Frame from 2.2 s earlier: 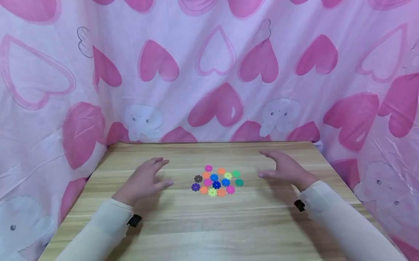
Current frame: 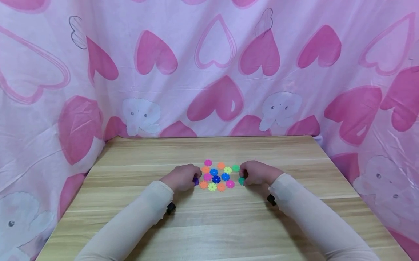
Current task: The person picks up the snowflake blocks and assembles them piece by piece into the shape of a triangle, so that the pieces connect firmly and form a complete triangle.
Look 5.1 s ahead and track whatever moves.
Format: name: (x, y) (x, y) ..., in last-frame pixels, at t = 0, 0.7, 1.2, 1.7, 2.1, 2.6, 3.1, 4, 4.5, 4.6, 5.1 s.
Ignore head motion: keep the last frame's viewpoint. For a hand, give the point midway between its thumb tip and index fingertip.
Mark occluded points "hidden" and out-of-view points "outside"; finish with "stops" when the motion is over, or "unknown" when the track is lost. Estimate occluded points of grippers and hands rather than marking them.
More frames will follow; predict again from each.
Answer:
purple snowflake block: (196, 181) (197, 178) (200, 164) (205, 168) (208, 171) (208, 171) (208, 173) (210, 174) (205, 170) stops
dark green snowflake block: (241, 181) (238, 181) (226, 169) (224, 166) (220, 170) (219, 172) (218, 173) (220, 174) (214, 169) stops
left hand: (197, 184) (200, 181) (201, 165) (206, 169) (208, 172) (209, 174) (208, 176) (213, 176) (207, 172) stops
right hand: (245, 183) (237, 182) (225, 171) (223, 168) (219, 171) (218, 174) (216, 176) (218, 176) (234, 156) (234, 159) (230, 182)

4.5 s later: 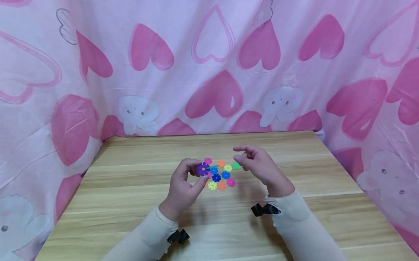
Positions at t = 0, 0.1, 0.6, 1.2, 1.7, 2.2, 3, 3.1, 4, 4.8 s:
purple snowflake block: (204, 169) (203, 169) (203, 169) (205, 170) (204, 170) (201, 168) (200, 168) (200, 168) (197, 176) (199, 179)
dark green snowflake block: (213, 167) (214, 167) (214, 168) (214, 169) (213, 169) (212, 167) (210, 167) (210, 167) (206, 174) (207, 176)
pink snowflake block: (231, 182) (231, 182) (231, 182) (231, 183) (231, 185) (222, 170) (221, 165) (221, 166) (216, 173) (217, 175)
right hand: (234, 154) (234, 156) (230, 180) (230, 187) (232, 189) (224, 171) (222, 166) (222, 167) (217, 174) (216, 176)

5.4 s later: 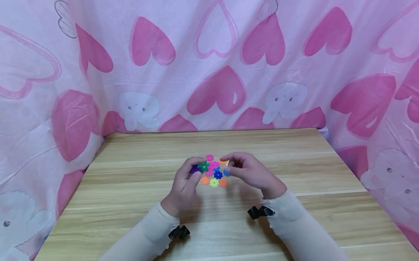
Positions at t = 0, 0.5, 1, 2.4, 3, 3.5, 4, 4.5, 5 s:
orange snowflake block: (223, 183) (223, 183) (225, 186) (223, 164) (221, 166) (219, 164) stops
right hand: (223, 167) (222, 184) (226, 190) (223, 164) (222, 165) (220, 164) (222, 162) (235, 158) (237, 169)

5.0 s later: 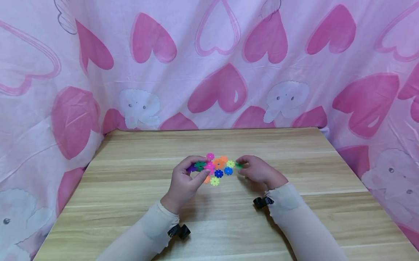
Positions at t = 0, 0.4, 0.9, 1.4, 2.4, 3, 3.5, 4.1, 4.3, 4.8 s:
purple snowflake block: (191, 169) (192, 169) (192, 170) (190, 169) (191, 171) (193, 174) (186, 163) (187, 148) stops
dark green snowflake block: (200, 166) (200, 167) (200, 167) (199, 166) (200, 168) (202, 170) (196, 162) (194, 155) stops
pink snowflake block: (209, 166) (210, 167) (210, 167) (210, 167) (210, 169) (212, 170) (205, 165) (199, 162) stops
orange snowflake block: (219, 164) (219, 165) (219, 165) (219, 165) (219, 166) (220, 166) (213, 165) (208, 167) (207, 168) (201, 169)
light green snowflake block: (238, 166) (240, 171) (242, 175) (237, 169) (229, 164) (229, 165) (222, 168) (210, 176) (207, 177) (203, 177)
left hand: (209, 166) (210, 167) (210, 167) (208, 166) (210, 168) (212, 172) (197, 160) (193, 153) stops
right hand: (238, 168) (240, 174) (243, 178) (238, 172) (227, 166) (226, 166) (220, 170) (209, 179) stops

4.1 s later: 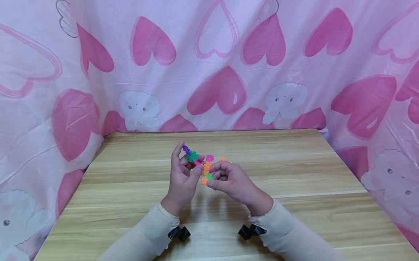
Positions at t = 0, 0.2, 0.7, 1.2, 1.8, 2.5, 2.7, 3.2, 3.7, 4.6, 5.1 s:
purple snowflake block: (186, 149) (186, 148) (187, 148) (186, 149) (192, 150) (195, 153) (195, 153) (197, 155) (205, 160) (207, 164) (208, 166)
dark green snowflake block: (192, 156) (192, 155) (192, 156) (187, 157) (192, 159) (195, 161) (195, 161) (197, 162) (205, 168) (207, 171) (207, 172)
pink snowflake block: (198, 162) (198, 162) (195, 163) (192, 165) (190, 166) (190, 167) (190, 168) (192, 169) (197, 173) (199, 176) (198, 178)
orange snowflake block: (207, 168) (206, 169) (200, 170) (193, 173) hidden hidden hidden hidden hidden hidden hidden
light green snowflake block: (209, 177) (206, 178) (202, 178) (195, 181) (197, 183) (197, 186) (197, 187) (198, 188) (200, 191) hidden hidden
blue snowflake block: (227, 172) (227, 172) (227, 172) (227, 172) (227, 172) (233, 181) (234, 182) (229, 167) (221, 163) (219, 167) (218, 168)
left hand: (192, 154) (192, 153) (190, 152) (185, 151) (193, 151) (197, 154) (198, 154) (199, 156) (208, 163) (210, 166) (211, 168)
right hand: (208, 180) (207, 182) (206, 181) (216, 170) (230, 171) (234, 185) (235, 186) (227, 168) (219, 165) (216, 169) (215, 171)

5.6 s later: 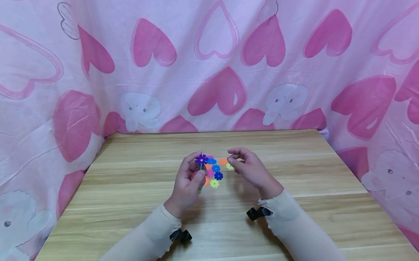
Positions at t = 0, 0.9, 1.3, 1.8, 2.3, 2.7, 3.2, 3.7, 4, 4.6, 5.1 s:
yellow snowflake block: (230, 167) (230, 174) (232, 177) (234, 180) (224, 160) (222, 163) (221, 164) (220, 164) (217, 165) (214, 165) (213, 164)
right hand: (227, 157) (230, 175) (232, 181) (235, 184) (225, 161) (223, 162) (222, 163) (221, 163) (219, 164) (220, 167) (216, 191)

